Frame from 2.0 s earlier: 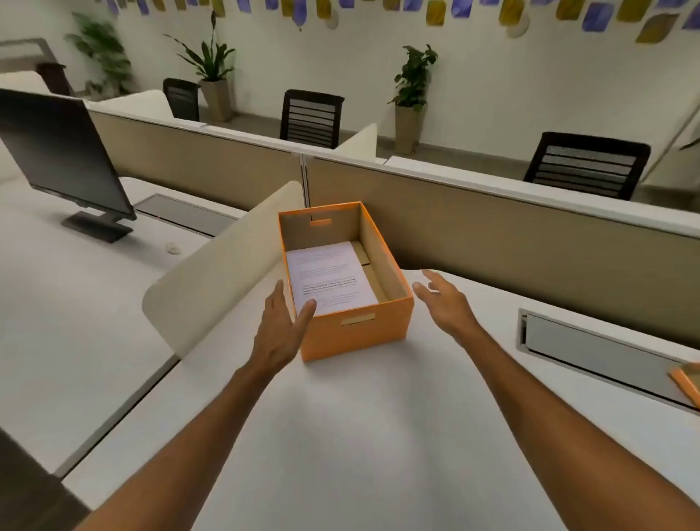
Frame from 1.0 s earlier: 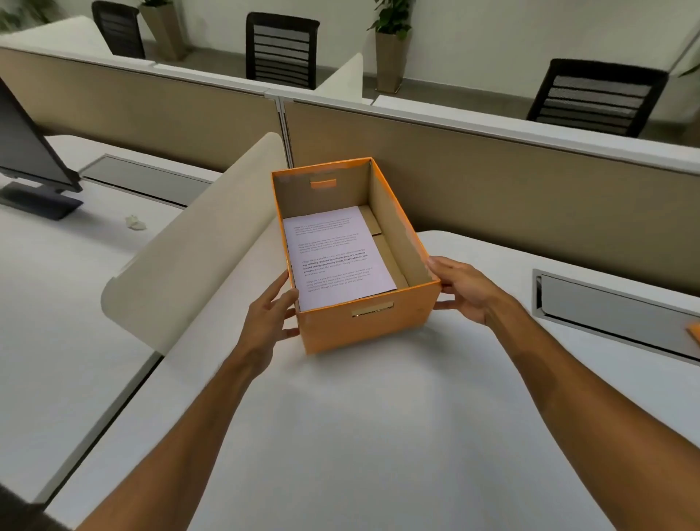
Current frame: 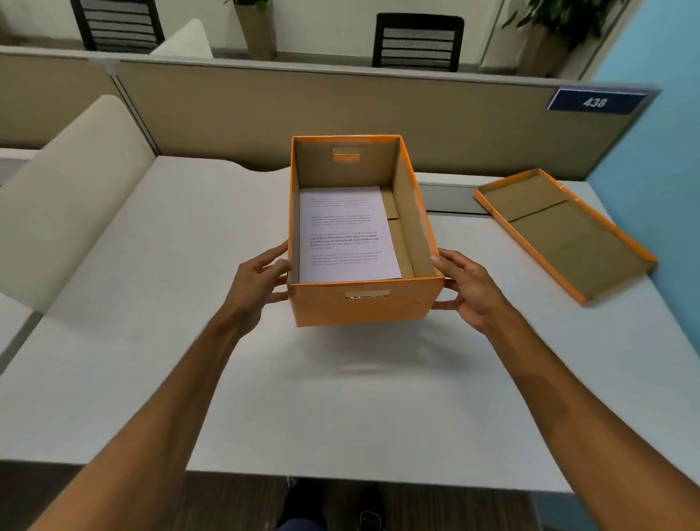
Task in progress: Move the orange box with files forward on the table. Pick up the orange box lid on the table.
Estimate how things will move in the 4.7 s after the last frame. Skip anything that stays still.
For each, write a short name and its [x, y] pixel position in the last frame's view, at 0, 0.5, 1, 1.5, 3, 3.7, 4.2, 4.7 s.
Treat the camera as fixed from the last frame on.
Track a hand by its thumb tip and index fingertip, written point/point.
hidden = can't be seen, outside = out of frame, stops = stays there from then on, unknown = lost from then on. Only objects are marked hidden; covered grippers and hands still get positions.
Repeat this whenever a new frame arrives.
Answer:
orange cardboard box with papers: [360, 232] [396, 288] [403, 319] [382, 305] stops
orange box lid: [564, 233] [564, 233] [564, 233] [564, 233] [564, 233] [553, 233] [563, 220] [593, 188]
left hand: [292, 257]/[292, 242] [327, 334]/[330, 313] [333, 371]/[331, 347] [341, 387]/[324, 351] [630, 307]/[591, 288] [581, 278]/[573, 279] [605, 249]/[590, 246] [680, 210]/[650, 211]
right hand: [431, 257]/[428, 251] [485, 348]/[478, 332] [493, 400]/[486, 377] [510, 407]/[501, 392] [664, 316]/[660, 309] [619, 305]/[608, 295] [628, 275]/[628, 269] [658, 253]/[673, 236]

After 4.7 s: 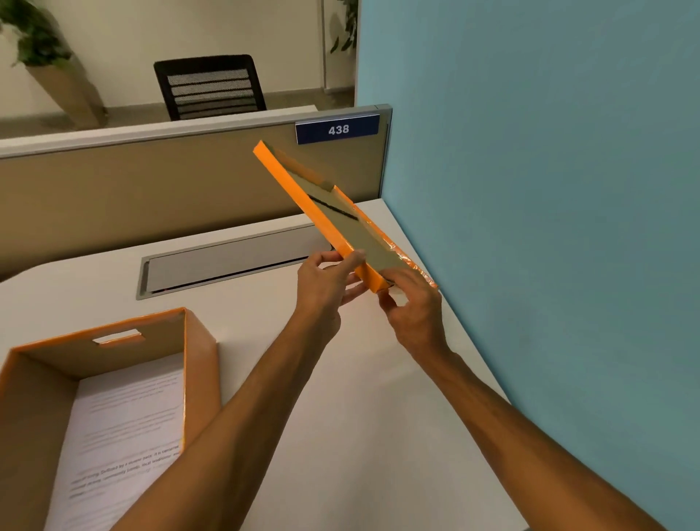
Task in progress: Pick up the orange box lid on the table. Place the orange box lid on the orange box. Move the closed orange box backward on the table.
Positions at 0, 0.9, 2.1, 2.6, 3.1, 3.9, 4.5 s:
orange box lid: [341, 221] [345, 277] [89, 386] [96, 456] [100, 466] [118, 457] [156, 444]
left hand: [363, 252]/[349, 253] [307, 400]/[290, 389] outside outside outside outside outside
right hand: [374, 294]/[382, 272] [437, 374]/[460, 320] [138, 514]/[169, 478] outside/[176, 529] outside [135, 518]/[185, 452] [154, 340]/[184, 312]

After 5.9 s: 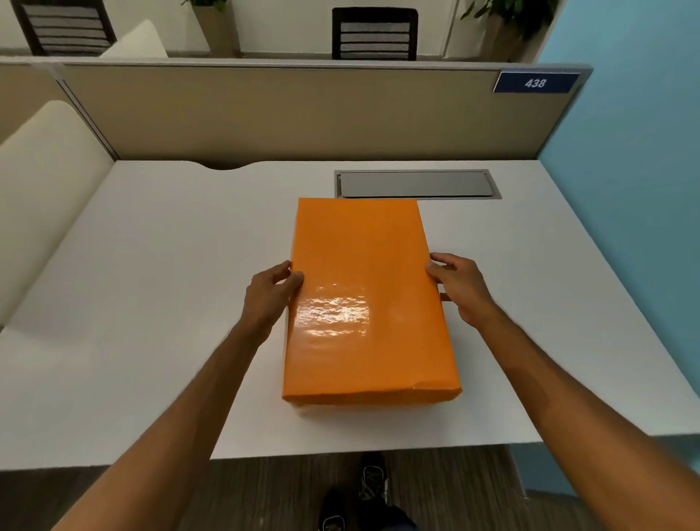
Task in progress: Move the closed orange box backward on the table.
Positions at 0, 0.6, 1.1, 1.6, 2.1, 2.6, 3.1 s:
orange cardboard box with papers: [370, 406] [367, 416] [347, 394] [266, 362] [138, 290] [94, 250] [88, 238]
orange box lid: [366, 296] [366, 297] [340, 276] [256, 248] [153, 201] [112, 178] [105, 167]
left hand: [299, 269]/[294, 261] [300, 305]/[291, 294] [277, 287]/[262, 273] [187, 261]/[173, 250] [84, 202]/[83, 198] [53, 180]/[53, 179] [46, 167]/[48, 167]
right hand: [429, 262]/[430, 252] [428, 306]/[434, 290] [403, 287]/[413, 266] [320, 252]/[333, 235] [204, 206]/[230, 198] [153, 183]/[179, 176] [148, 171]/[172, 166]

